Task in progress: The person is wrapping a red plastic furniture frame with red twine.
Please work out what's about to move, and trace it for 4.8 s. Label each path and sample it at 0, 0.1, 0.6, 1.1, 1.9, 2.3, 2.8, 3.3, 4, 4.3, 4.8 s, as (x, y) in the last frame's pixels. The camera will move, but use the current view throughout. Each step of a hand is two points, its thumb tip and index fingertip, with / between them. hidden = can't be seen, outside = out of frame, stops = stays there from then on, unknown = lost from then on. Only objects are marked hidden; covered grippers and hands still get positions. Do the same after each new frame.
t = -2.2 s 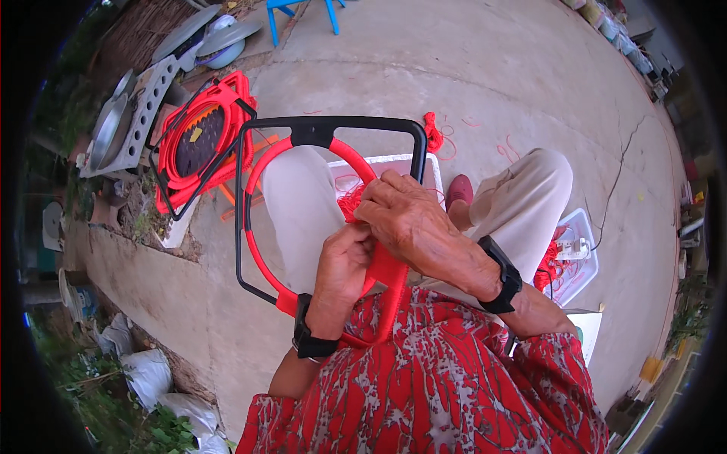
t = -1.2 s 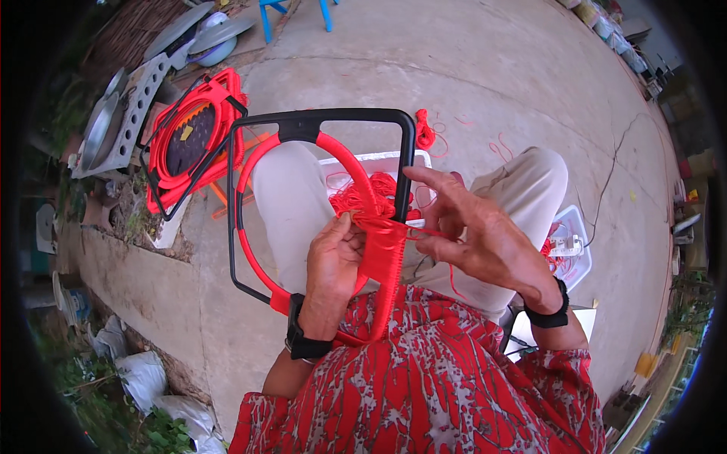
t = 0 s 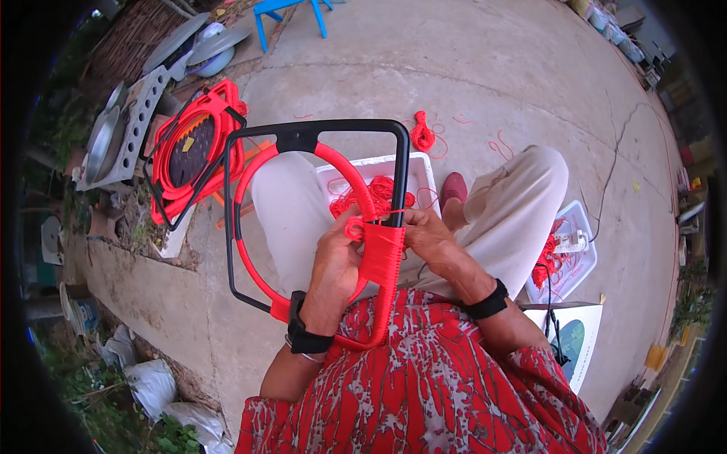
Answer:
small bundle of red twine: (356, 229) (360, 232) (408, 236) (413, 228) (578, 209) (617, 206) (434, 223) (468, 219) (481, 231) (447, 219) (417, 231)
left hand: (359, 217)/(369, 210) (346, 217)/(357, 205) (355, 222)/(361, 213) (357, 217)/(367, 215) (359, 225)/(366, 218) (350, 222)/(359, 219) (352, 223)/(362, 221) (359, 228)/(366, 225) (368, 237)/(372, 226) (358, 232)/(367, 227) (359, 222)/(367, 219)
right hand: (383, 224)/(381, 233) (390, 222)/(389, 230) (409, 229)/(408, 223) (415, 229)/(414, 224) (599, 197)/(582, 198) (620, 202)/(611, 204) (421, 227)/(407, 233) (446, 220)/(460, 241) (462, 234)/(466, 245) (427, 221)/(418, 227) (393, 237)/(395, 235)

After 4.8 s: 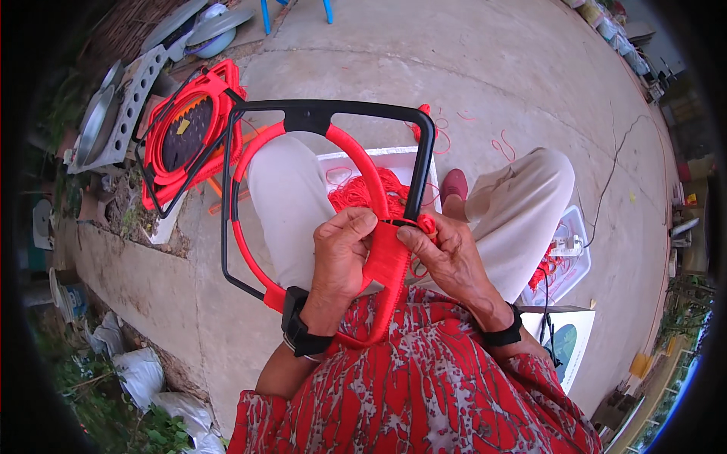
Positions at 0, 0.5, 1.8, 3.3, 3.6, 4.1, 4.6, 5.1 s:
small bundle of red twine: (427, 228) (458, 234) (477, 250) (495, 247) (503, 201) (451, 186) (415, 238) (456, 262)
left hand: (365, 214)/(373, 213) (368, 218)/(375, 216) (400, 234)/(407, 228) (361, 220)/(375, 219) (356, 220)/(370, 219) (356, 218)/(369, 215) (359, 218)/(372, 207) (359, 222)/(370, 217)
right hand: (402, 233)/(403, 230) (438, 238)/(438, 255) (454, 255)/(460, 272) (472, 253)/(488, 265) (498, 207)/(501, 202) (452, 185)/(444, 183) (374, 219)/(359, 207) (448, 245)/(436, 253)

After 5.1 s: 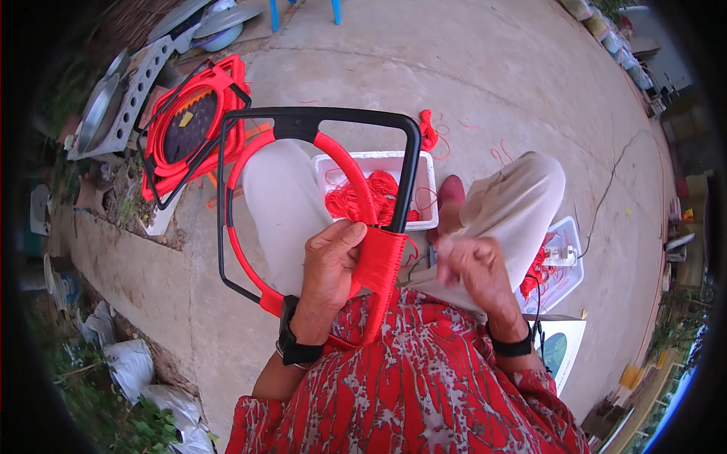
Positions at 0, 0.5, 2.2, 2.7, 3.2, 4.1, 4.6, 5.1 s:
small bundle of red twine: (450, 268) hidden (553, 237) (425, 232) stops
right hand: (443, 251)/(431, 258) (434, 220)/(420, 201) (533, 239)/(530, 233) (399, 231)/(403, 235) (400, 228)/(406, 239) (399, 235)/(401, 240) stops

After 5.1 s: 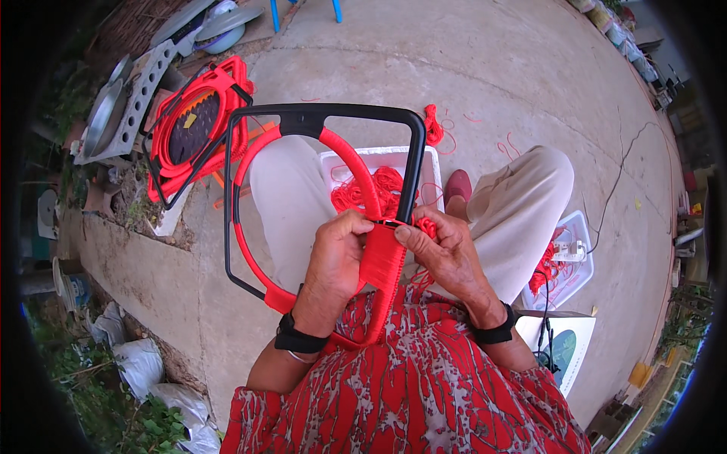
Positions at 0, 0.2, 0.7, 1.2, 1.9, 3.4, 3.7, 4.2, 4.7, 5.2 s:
small bundle of red twine: (426, 230) (426, 231) (423, 238) (426, 236) (430, 241) (420, 250) (420, 253) (426, 266) (424, 251) (421, 246)
left hand: (364, 222)/(372, 215) (366, 221)/(376, 215) (360, 235)/(361, 234) (366, 235)/(361, 235) (364, 237)/(362, 238) (389, 224)/(386, 225) (370, 233)/(374, 225) (380, 239)/(377, 240) stops
right hand: (400, 232)/(403, 233) (398, 233)/(402, 234) (397, 241)/(399, 243) (401, 237)/(407, 247) (403, 244)/(409, 243) (414, 249)/(400, 235) (410, 253)/(398, 223) (422, 266)/(399, 237) (404, 247)/(401, 230) (403, 245)/(401, 234)

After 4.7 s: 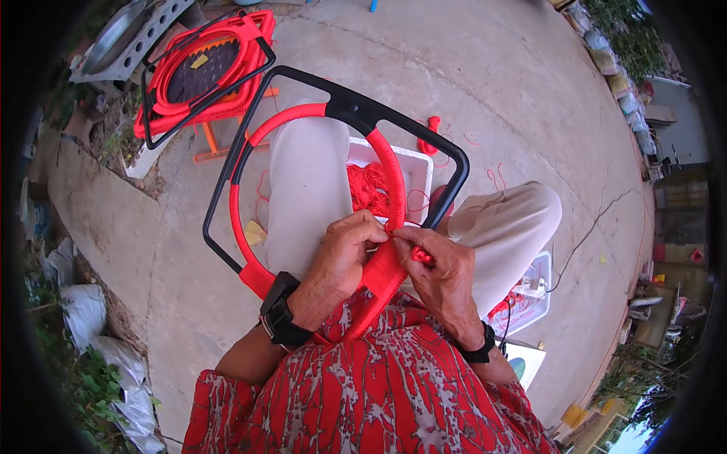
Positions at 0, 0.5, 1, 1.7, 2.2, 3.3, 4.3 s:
black frame with red-wrapped ring: (325, 202) (324, 202) (323, 203) (331, 206) (330, 209) (327, 208) (343, 204)
small bundle of red twine: (421, 255) (419, 251) (419, 249) (444, 255) (452, 263) (484, 273) (474, 272)
left hand: (379, 233)/(376, 233) (379, 233)/(378, 234) (379, 226)/(381, 232) (373, 221)/(379, 227) (369, 223)/(374, 227) (365, 225)/(380, 220) (410, 260)/(410, 246)
right hand: (401, 247)/(403, 231) (401, 245)/(402, 234) (401, 244)/(403, 234) (431, 243)/(421, 222) (435, 253)/(423, 249) (468, 267)/(469, 289) (478, 245)/(469, 273)

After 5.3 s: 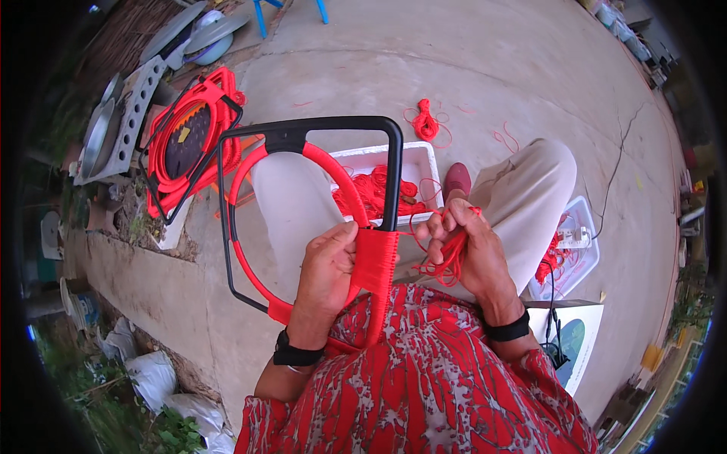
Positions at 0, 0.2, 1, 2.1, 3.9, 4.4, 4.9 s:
black frame with red-wrapped ring: (309, 228) (309, 229) (302, 228) (333, 228) (327, 224) stops
small bundle of red twine: (458, 238) (456, 238) (468, 219) (358, 222) (425, 235) (458, 242) (489, 216)
left hand: (343, 221)/(368, 221) (344, 227)/(363, 227) (339, 228)/(352, 227) (360, 229)/(369, 209) (366, 227)/(378, 213) (382, 225)/(395, 213) (368, 227)/(381, 214)
right hand: (462, 197)/(452, 225) (462, 198)/(454, 226) (466, 233)/(465, 217) (394, 240)/(387, 223) (426, 246)/(426, 236) (454, 243)/(473, 241) (459, 229)/(460, 195)

